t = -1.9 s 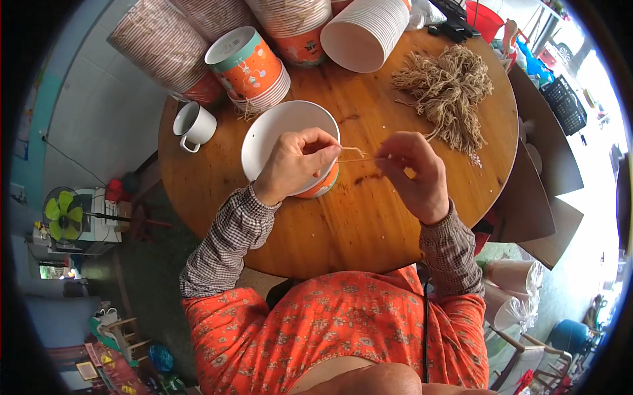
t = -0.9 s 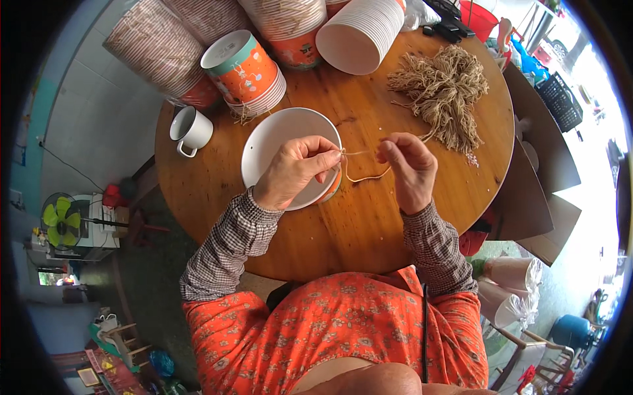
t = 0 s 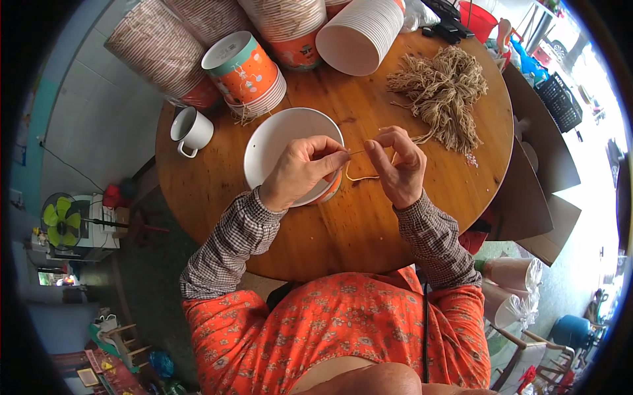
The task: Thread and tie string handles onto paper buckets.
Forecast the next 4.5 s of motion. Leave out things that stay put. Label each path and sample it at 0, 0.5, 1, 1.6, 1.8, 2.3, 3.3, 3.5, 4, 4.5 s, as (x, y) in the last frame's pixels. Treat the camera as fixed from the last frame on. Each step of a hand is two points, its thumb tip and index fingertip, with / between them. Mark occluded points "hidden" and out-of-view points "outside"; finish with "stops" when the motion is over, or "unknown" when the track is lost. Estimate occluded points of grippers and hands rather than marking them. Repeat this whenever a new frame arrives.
piece of tan string: (356, 178) (364, 163) (363, 166) (365, 167) (367, 168) (360, 158) (350, 180) (352, 179) (362, 168) (361, 163)
left hand: (345, 154)/(344, 161) (337, 152)/(343, 155) (343, 152)/(345, 153) (336, 147)/(335, 148) (337, 152)/(336, 146) (335, 157)/(337, 151) (337, 149)/(344, 153) (337, 150)/(341, 151) (337, 156)/(333, 159) (354, 154)/(352, 145)
right hand: (364, 144)/(377, 148) (350, 160)/(362, 159) (355, 142)/(358, 139) (352, 160)/(355, 152) (352, 160)/(356, 154) (354, 156)/(355, 149) (351, 154)/(354, 145) (356, 150)/(357, 141) (369, 137)/(367, 140) (362, 136)/(365, 131)

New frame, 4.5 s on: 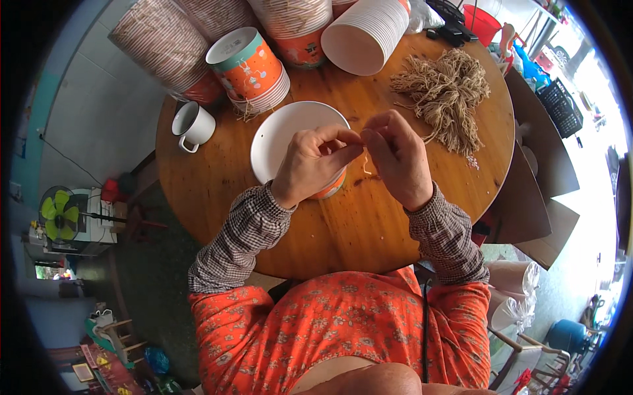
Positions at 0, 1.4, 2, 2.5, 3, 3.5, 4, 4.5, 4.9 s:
orange paper bucket with white interior: (301, 148) (301, 148) (358, 144) (375, 181) (367, 194) stops
piece of tan string: (365, 161) (405, 153) (422, 138) (417, 117) (347, 174) (358, 162) (353, 189) (353, 189) (383, 189)
left hand: (359, 152)/(357, 144) (399, 166)/(397, 162) (383, 190)/(380, 189) (330, 212)/(341, 215) (315, 159)/(311, 111) (326, 157)/(332, 162) (334, 164)/(337, 171) (350, 162)/(345, 166) (381, 170)/(378, 159)
right hand: (368, 134)/(370, 129) (425, 147)/(425, 141) (461, 63)/(461, 54) (441, 88)/(433, 78) (351, 63)/(334, 80) (411, 158)/(408, 157) (357, 169)/(358, 165) (371, 166)/(372, 161) (410, 167)/(410, 164)

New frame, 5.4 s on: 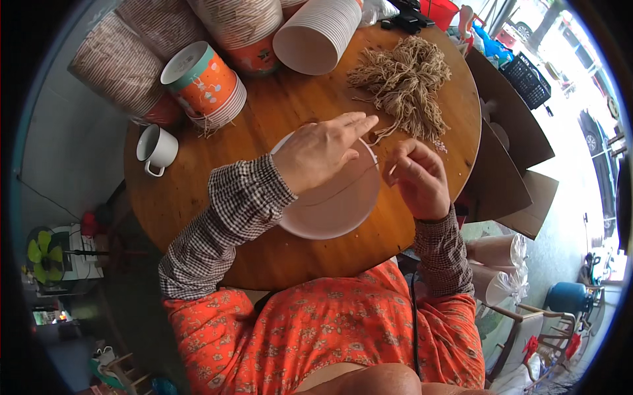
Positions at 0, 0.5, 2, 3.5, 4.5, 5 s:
orange paper bucket with white interior: (323, 184) (290, 207) (282, 188) (289, 173) (303, 147) (298, 146)
piece of tan string: (346, 185) (325, 200) (321, 208) (336, 158) (315, 174) (313, 157)
left hand: (355, 150)/(371, 118) (316, 179)/(321, 164) (322, 189)/(325, 164) (334, 181)/(335, 178) (298, 165)/(299, 155) (326, 170)/(316, 159)
right hand: (404, 157)/(397, 157) (364, 185)/(359, 183) (338, 180)/(338, 177) (338, 144)/(335, 138) (335, 162)/(334, 156) (327, 158)/(326, 154)

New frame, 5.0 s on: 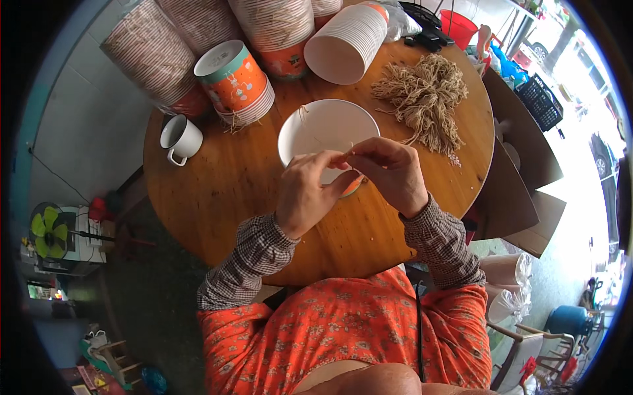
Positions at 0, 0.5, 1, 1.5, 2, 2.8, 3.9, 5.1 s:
orange paper bucket with white interior: (328, 146) (347, 165) (339, 171) (334, 171) (348, 162) stops
piece of tan string: (341, 158) (358, 169) (347, 180) (343, 172) (346, 147) (339, 161) (342, 165) (344, 156)
left hand: (352, 171)/(344, 160) (346, 199)/(332, 198) (331, 212)/(322, 209) (330, 195)/(308, 196) (329, 184)/(335, 183) (315, 161)/(323, 170) (313, 159)/(321, 170) (327, 169)/(330, 173)
right hand: (354, 159)/(353, 156) (367, 168)/(369, 166) (361, 190)/(360, 183) (356, 188)/(354, 183) (347, 175)/(347, 169) (346, 186)/(354, 177) (354, 212)/(354, 211) (349, 190)/(347, 184)

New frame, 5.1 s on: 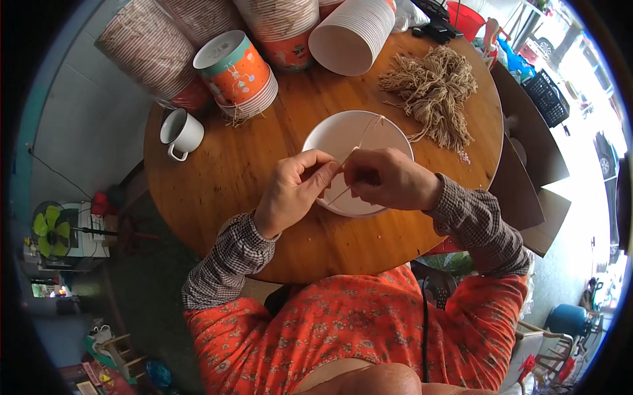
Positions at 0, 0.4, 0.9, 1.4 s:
piece of tan string: (352, 153) (361, 147) (344, 147) (345, 141)
left hand: (334, 167)/(337, 170) (346, 182)/(346, 179) (331, 160)/(333, 162) (335, 162)/(335, 160)
right hand: (357, 189)/(355, 182) (358, 167)/(355, 161) (370, 160)/(365, 149) (357, 163)/(350, 157)

